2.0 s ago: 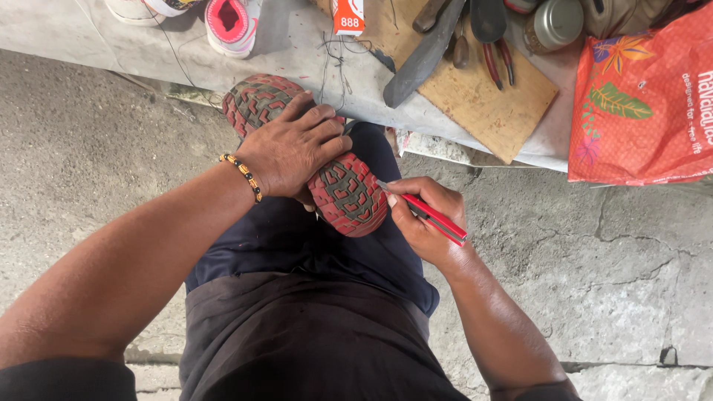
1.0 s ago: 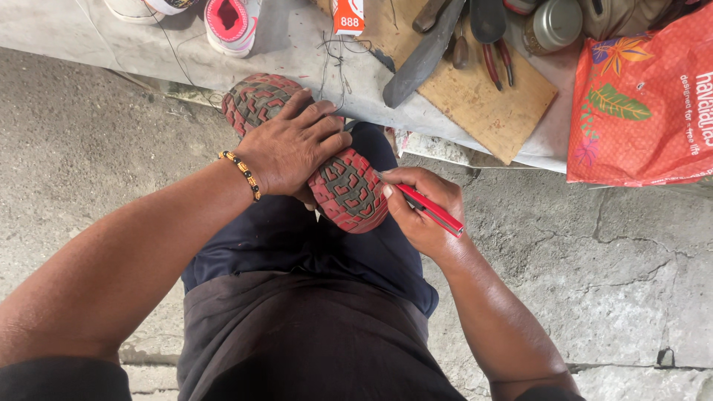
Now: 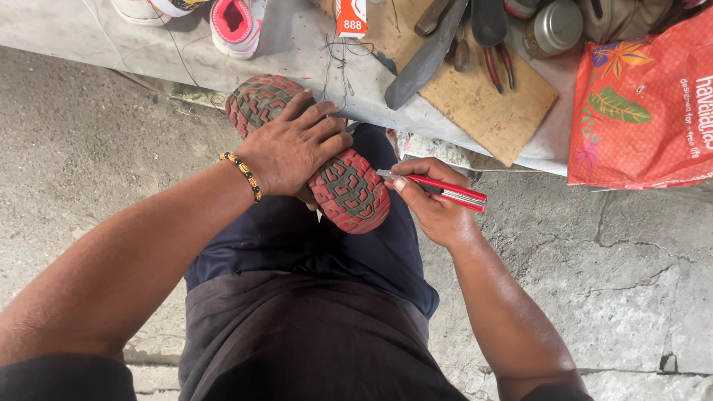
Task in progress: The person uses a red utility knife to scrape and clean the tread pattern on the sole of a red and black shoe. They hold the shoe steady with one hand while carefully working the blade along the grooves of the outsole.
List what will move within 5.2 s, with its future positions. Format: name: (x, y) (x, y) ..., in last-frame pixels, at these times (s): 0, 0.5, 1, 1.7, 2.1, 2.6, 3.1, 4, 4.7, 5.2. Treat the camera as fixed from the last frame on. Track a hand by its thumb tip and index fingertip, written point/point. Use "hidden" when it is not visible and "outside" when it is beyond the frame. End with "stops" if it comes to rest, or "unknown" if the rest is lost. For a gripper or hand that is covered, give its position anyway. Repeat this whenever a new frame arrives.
red utility knife: (435, 188) (429, 195) (449, 199) (428, 204) (427, 207) (411, 234) (435, 194) (447, 177) (439, 184) (445, 202)
left hand: (311, 209)/(347, 141) (309, 209)/(346, 143) (310, 209)/(345, 143) (311, 210)/(343, 141) (311, 210)/(344, 142) (307, 210)/(344, 145) (310, 209)/(344, 138) (320, 209)/(337, 126) (319, 211)/(334, 129) (320, 210)/(338, 136)
right hand: (394, 179)/(394, 169) (395, 180)/(395, 171) (408, 186)/(408, 176) (396, 185)/(396, 175) (396, 185)/(396, 178) (389, 207)/(382, 203) (404, 174)/(403, 160) (406, 165)/(408, 152) (400, 168)/(400, 159) (411, 184)/(409, 175)

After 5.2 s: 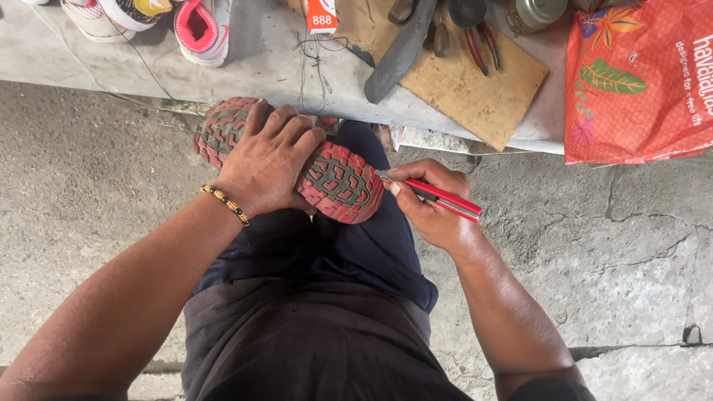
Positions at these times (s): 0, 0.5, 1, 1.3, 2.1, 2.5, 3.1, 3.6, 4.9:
red and black shoe: (290, 159) (289, 159) (290, 159) (285, 152) (304, 175) (284, 166) (282, 171) (273, 182) (274, 184)
red utility knife: (431, 195) (433, 212) (431, 228) (455, 195) (386, 91) (353, 137) (310, 144) (304, 161) (316, 187)
left hand: (310, 212)/(319, 137) (310, 211)/(320, 137) (307, 210)/(319, 136) (321, 205)/(306, 120) (262, 46)/(286, 26) (238, 54)/(269, 77) (232, 73)/(272, 92) (228, 85)/(269, 100) (232, 90)/(269, 107)
right hand: (396, 180)/(393, 171) (398, 194)/(397, 185) (400, 204)/(398, 199) (424, 172)/(422, 163) (347, 66)/(345, 53) (305, 119)/(307, 100) (261, 119)/(264, 111) (250, 137)/(252, 129) (271, 170)/(268, 164)

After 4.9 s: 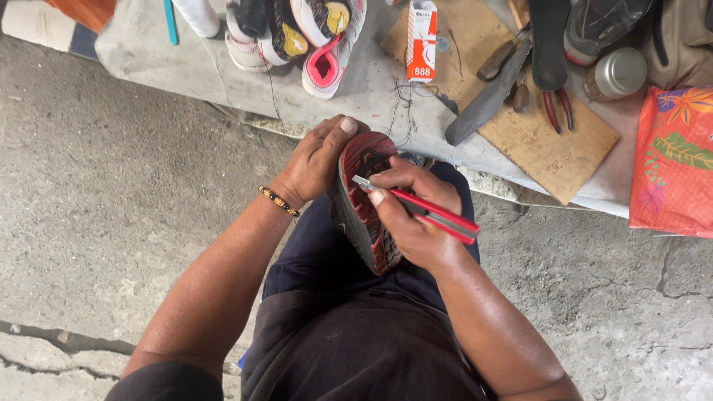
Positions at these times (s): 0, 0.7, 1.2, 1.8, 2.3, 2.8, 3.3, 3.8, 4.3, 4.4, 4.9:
red utility knife: (418, 208) (418, 191) (412, 205) (411, 191) (404, 194) (414, 206) (412, 184) (408, 187) (409, 207) (409, 210) (411, 193)
right hand: (381, 189)/(380, 184) (378, 165)/(379, 159) (372, 182)/(373, 174) (373, 168)/(372, 160) (366, 172)/(365, 164) (374, 187)/(373, 181) (372, 163)/(372, 157) (366, 164)/(367, 155) (371, 185)/(369, 176) (371, 188)/(369, 179) (370, 171)/(370, 164)

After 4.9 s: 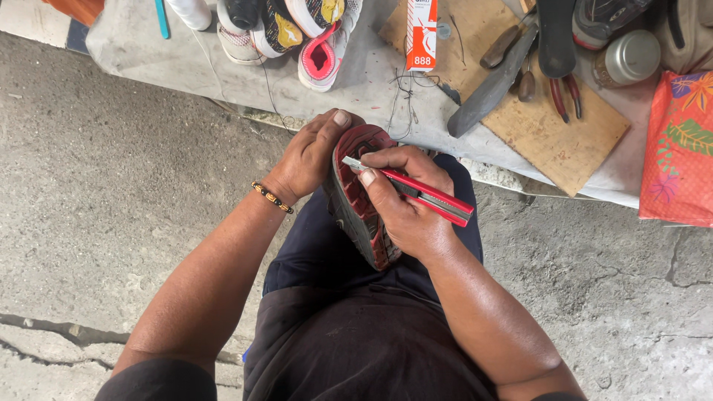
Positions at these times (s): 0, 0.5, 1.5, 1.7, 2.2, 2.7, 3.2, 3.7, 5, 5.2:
red utility knife: (411, 189) (406, 201) (411, 208) (406, 212) (418, 216) (406, 183) (406, 187) (404, 201) (400, 213) (410, 207)
left hand: (349, 111)/(369, 127) (347, 114)/(369, 128) (343, 113)/(361, 129) (345, 112)/(361, 129) (339, 112)/(354, 128) (338, 111)/(361, 126) (340, 112)/(362, 125) (337, 116)/(360, 130) stops
right hand: (368, 167)/(369, 160) (367, 180)/(366, 173) (368, 180)/(369, 173) (369, 180)/(369, 172) (382, 190)/(378, 180) (359, 168)/(358, 160) (367, 166)/(366, 158) (362, 186)/(360, 177) (356, 196)/(355, 189) (370, 192)/(363, 184)

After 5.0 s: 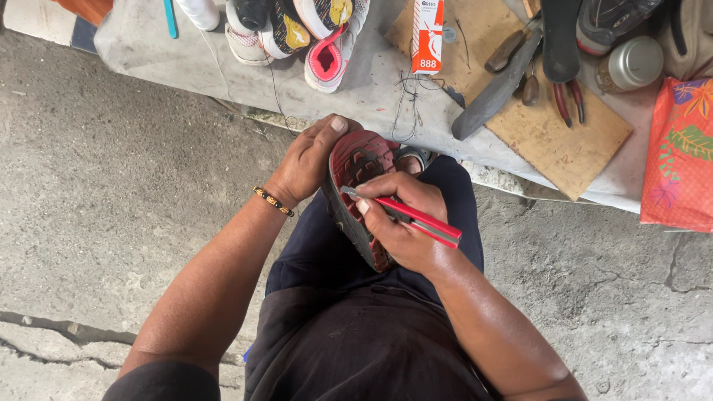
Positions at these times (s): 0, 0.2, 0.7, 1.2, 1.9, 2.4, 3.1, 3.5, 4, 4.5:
red and black shoe: (359, 199) (361, 200) (364, 199) (364, 199) (366, 198) (368, 185) (365, 199) stops
red utility knife: (404, 215) (415, 209) (414, 182) (414, 201) (419, 201) (385, 241) (417, 179) (415, 192) (430, 178) (425, 178)
left hand: (345, 119)/(367, 132) (348, 119)/(368, 134) (348, 116)/(370, 130) (349, 117)/(369, 133) (352, 117)/(370, 133) (358, 119)/(363, 143) (346, 117)/(368, 132) (345, 122)/(368, 136) (341, 119)/(361, 123) (359, 167)/(368, 125)
right hand: (361, 197)/(361, 191) (375, 193)/(369, 185) (369, 164)/(368, 156) (372, 182)/(370, 175) (379, 171)/(379, 164) (370, 195)/(362, 188) (370, 165)/(370, 154) (370, 180)/(368, 167) (399, 161)/(393, 151) (393, 165)/(388, 156)

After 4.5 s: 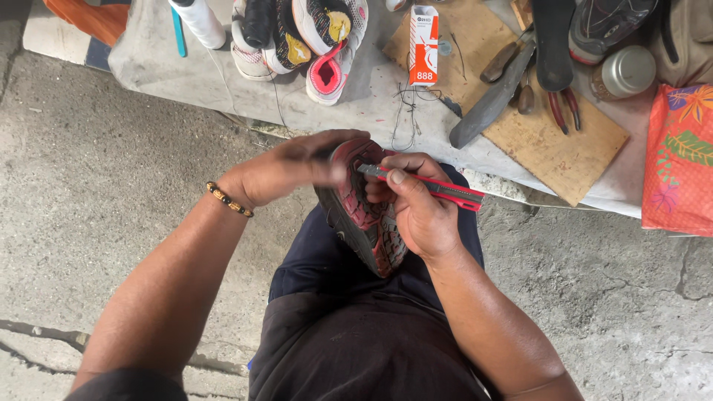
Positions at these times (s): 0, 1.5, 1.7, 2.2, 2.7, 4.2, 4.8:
red and black shoe: (360, 206) (363, 207) (363, 209) (362, 207) (363, 206) (379, 193) (405, 185)
red utility knife: (423, 185) (411, 188) (409, 190) (412, 204) (412, 209) (518, 183) (530, 150)
left hand: (358, 175)/(367, 135) (350, 124)/(369, 152) (351, 127)/(368, 155) (348, 125)/(364, 151) (362, 122)/(378, 148) (381, 160)/(390, 113) (433, 148)/(442, 112)
right hand: (392, 173)/(387, 164) (361, 175)/(362, 165) (357, 181)/(357, 170) (369, 200)/(367, 190) (371, 183)/(370, 175) (470, 166)/(474, 144) (485, 134)/(486, 122)

